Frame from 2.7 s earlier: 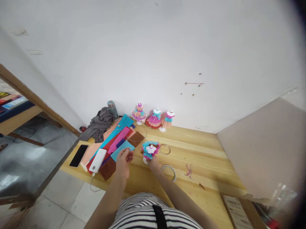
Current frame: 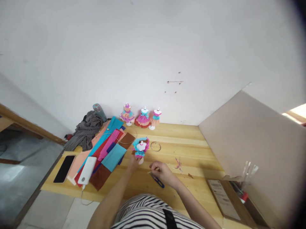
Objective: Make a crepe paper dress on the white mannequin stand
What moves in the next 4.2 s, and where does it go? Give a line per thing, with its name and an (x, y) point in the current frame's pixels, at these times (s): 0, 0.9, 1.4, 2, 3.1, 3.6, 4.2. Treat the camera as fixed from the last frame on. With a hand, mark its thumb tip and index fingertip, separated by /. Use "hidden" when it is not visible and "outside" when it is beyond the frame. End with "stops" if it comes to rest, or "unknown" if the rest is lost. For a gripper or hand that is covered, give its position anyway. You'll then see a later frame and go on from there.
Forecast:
white mannequin stand with blue, pink and brown crepe dress: hidden (164, 128) (155, 123) (159, 129) (157, 126) (163, 124) (161, 124)
small strip of white double-sided tape: hidden (160, 146) (150, 150) (162, 147) hidden hidden (178, 162)
right hand: (152, 171)/(153, 174) (166, 146)/(163, 149) (157, 150)/(156, 157) (165, 160)/(165, 168) (188, 169)/(185, 177) (191, 165)/(187, 169) (186, 164)/(181, 169)

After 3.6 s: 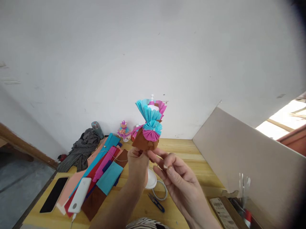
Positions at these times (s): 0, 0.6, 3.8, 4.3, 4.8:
white mannequin stand with blue, pink and brown crepe dress: (149, 137) (147, 136) hidden (157, 153) (156, 153)
right hand: (166, 166)/(165, 171) (165, 168)/(162, 173) (185, 181)/(179, 189) (188, 176)/(184, 182) (184, 177)/(175, 182)

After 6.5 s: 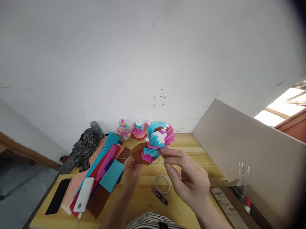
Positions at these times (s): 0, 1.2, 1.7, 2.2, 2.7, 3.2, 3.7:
white mannequin stand with blue, pink and brown crepe dress: (151, 149) (145, 152) (143, 159) stops
small strip of white double-sided tape: hidden hidden (149, 158) (154, 164) (153, 170) (149, 167) hidden
right hand: (168, 163)/(164, 166) (151, 151)/(153, 152) (152, 157)/(153, 158) (157, 164)/(157, 165) (156, 167)/(157, 170) (152, 166)/(154, 168) (153, 167)/(156, 170)

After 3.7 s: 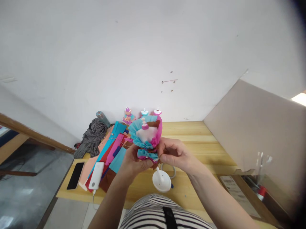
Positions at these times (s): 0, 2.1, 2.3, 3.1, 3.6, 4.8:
white mannequin stand with blue, pink and brown crepe dress: (150, 151) (151, 146) (154, 147) (153, 156) (152, 152) (152, 148)
small strip of white double-sided tape: hidden (160, 143) (163, 141) (164, 146) (161, 145) (160, 155)
left hand: (156, 161)/(151, 148) (156, 145)/(154, 143) (153, 146)/(156, 139) (149, 145)/(153, 140) (148, 145)/(151, 137) (154, 143)/(156, 141)
right hand: (160, 158)/(163, 161) (164, 142)/(163, 147) (166, 140)/(166, 144) (168, 146)/(168, 149) (166, 145)/(167, 149) (166, 156)/(163, 161)

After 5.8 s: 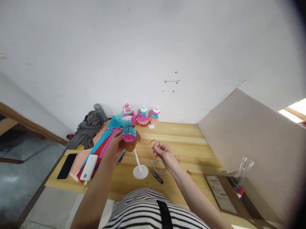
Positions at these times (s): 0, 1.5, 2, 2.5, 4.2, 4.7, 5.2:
white mannequin stand with blue, pink and brown crepe dress: (130, 139) (133, 138) (140, 131) (148, 125) hidden (136, 116) (133, 121)
small strip of white double-sided tape: (153, 147) (147, 149) (160, 147) (166, 141) hidden hidden hidden
left hand: (128, 132)/(128, 131) (131, 133)/(132, 132) (136, 127)/(140, 124) (145, 120)/(151, 114) unknown
right hand: (153, 145)/(155, 149) (148, 148)/(150, 152) (164, 147)/(165, 153) (172, 148)/(170, 146) (132, 129)/(134, 134) (127, 134)/(128, 135) (125, 139)/(126, 143)

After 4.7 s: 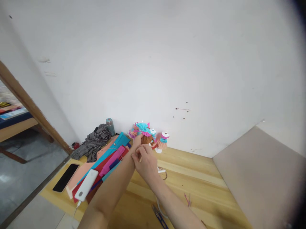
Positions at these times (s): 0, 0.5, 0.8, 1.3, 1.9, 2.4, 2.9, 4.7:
white mannequin stand with blue, pink and brown crepe dress: (145, 136) (142, 141) (140, 144) (134, 148) (139, 140) (142, 138) (143, 135) (149, 149)
right hand: (135, 153)/(136, 155) (132, 158)/(133, 164) (130, 163)/(130, 168) (125, 175)/(126, 175) (130, 166)/(129, 167) (129, 164)/(128, 168) (131, 164)/(129, 166) unknown

